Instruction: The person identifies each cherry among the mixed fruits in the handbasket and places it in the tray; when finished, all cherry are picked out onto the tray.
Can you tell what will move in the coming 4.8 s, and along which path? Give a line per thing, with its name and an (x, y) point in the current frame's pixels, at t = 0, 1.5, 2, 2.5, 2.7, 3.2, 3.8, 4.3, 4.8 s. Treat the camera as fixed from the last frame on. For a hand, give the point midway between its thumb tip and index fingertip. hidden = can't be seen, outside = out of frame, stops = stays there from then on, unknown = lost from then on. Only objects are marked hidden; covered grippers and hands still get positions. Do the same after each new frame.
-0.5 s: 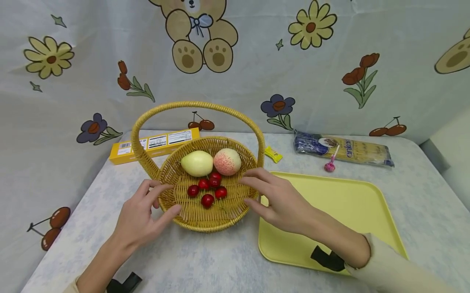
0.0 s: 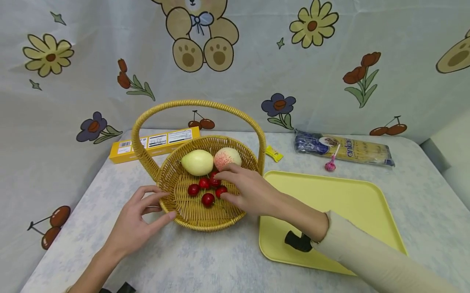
dark red cherry: (215, 181) (214, 184) (223, 185) (247, 191) (261, 196) (288, 205) (290, 207) (290, 207) (288, 213)
right hand: (220, 188) (214, 186) (220, 189) (245, 195) (260, 201) (286, 207) (289, 213) (288, 212) (284, 207)

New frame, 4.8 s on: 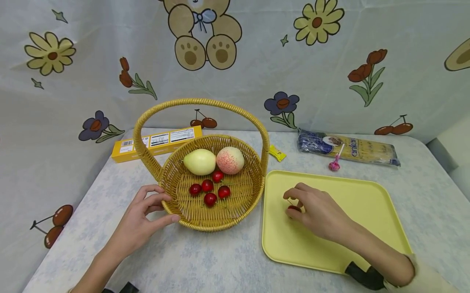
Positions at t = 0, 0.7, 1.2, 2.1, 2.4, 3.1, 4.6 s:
red cherry: (224, 192) (224, 192) (222, 193) (223, 192) (225, 191) (251, 185) (310, 210)
right hand: (288, 207) (237, 191) (222, 193) (224, 194) (224, 193) (249, 190) (308, 213)

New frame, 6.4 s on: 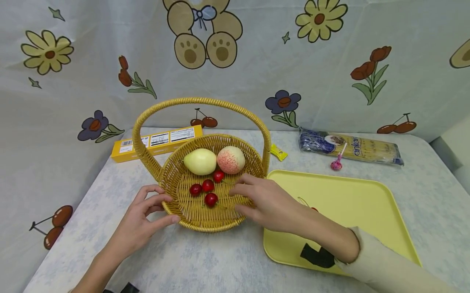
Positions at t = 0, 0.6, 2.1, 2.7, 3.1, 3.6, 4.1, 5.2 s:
dark red cherry: (211, 199) (210, 200) (230, 202) (266, 211) (299, 213) (325, 216) stops
right hand: (234, 204) (210, 205) (228, 210) (264, 217) (298, 220) (319, 222) (328, 220) (328, 212)

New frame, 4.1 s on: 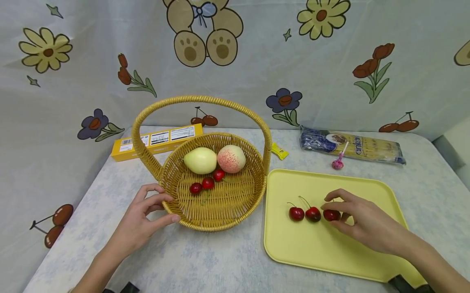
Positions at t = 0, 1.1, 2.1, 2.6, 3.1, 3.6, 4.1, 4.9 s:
red cherry: (208, 183) (208, 183) (208, 183) (208, 183) (208, 186) (211, 185) (223, 184) (271, 197)
right hand: (329, 220) (329, 212) (237, 192) (210, 189) (210, 191) (210, 190) (221, 191) (270, 202)

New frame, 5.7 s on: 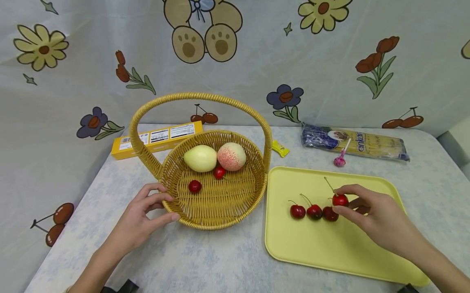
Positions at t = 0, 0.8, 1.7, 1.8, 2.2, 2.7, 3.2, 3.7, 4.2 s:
red cherry: (340, 201) (350, 210) (350, 214) stops
bright red cherry: (220, 173) (220, 173) (220, 173) (220, 173) (220, 173) (220, 173) (219, 175) (221, 184) (221, 185)
right hand: (338, 203) (350, 214) (351, 212) (340, 209) (285, 202) (228, 190) (217, 185) (221, 193) (221, 192)

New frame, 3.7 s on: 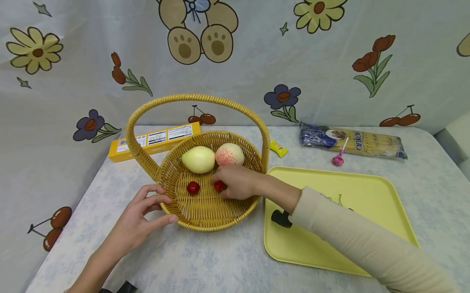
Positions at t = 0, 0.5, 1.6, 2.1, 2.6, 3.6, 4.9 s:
bright red cherry: (220, 186) (220, 186) (254, 192) (284, 190) (308, 204) (311, 219) hidden
right hand: (219, 194) (219, 193) (248, 195) (278, 192) (303, 206) (309, 224) (280, 207)

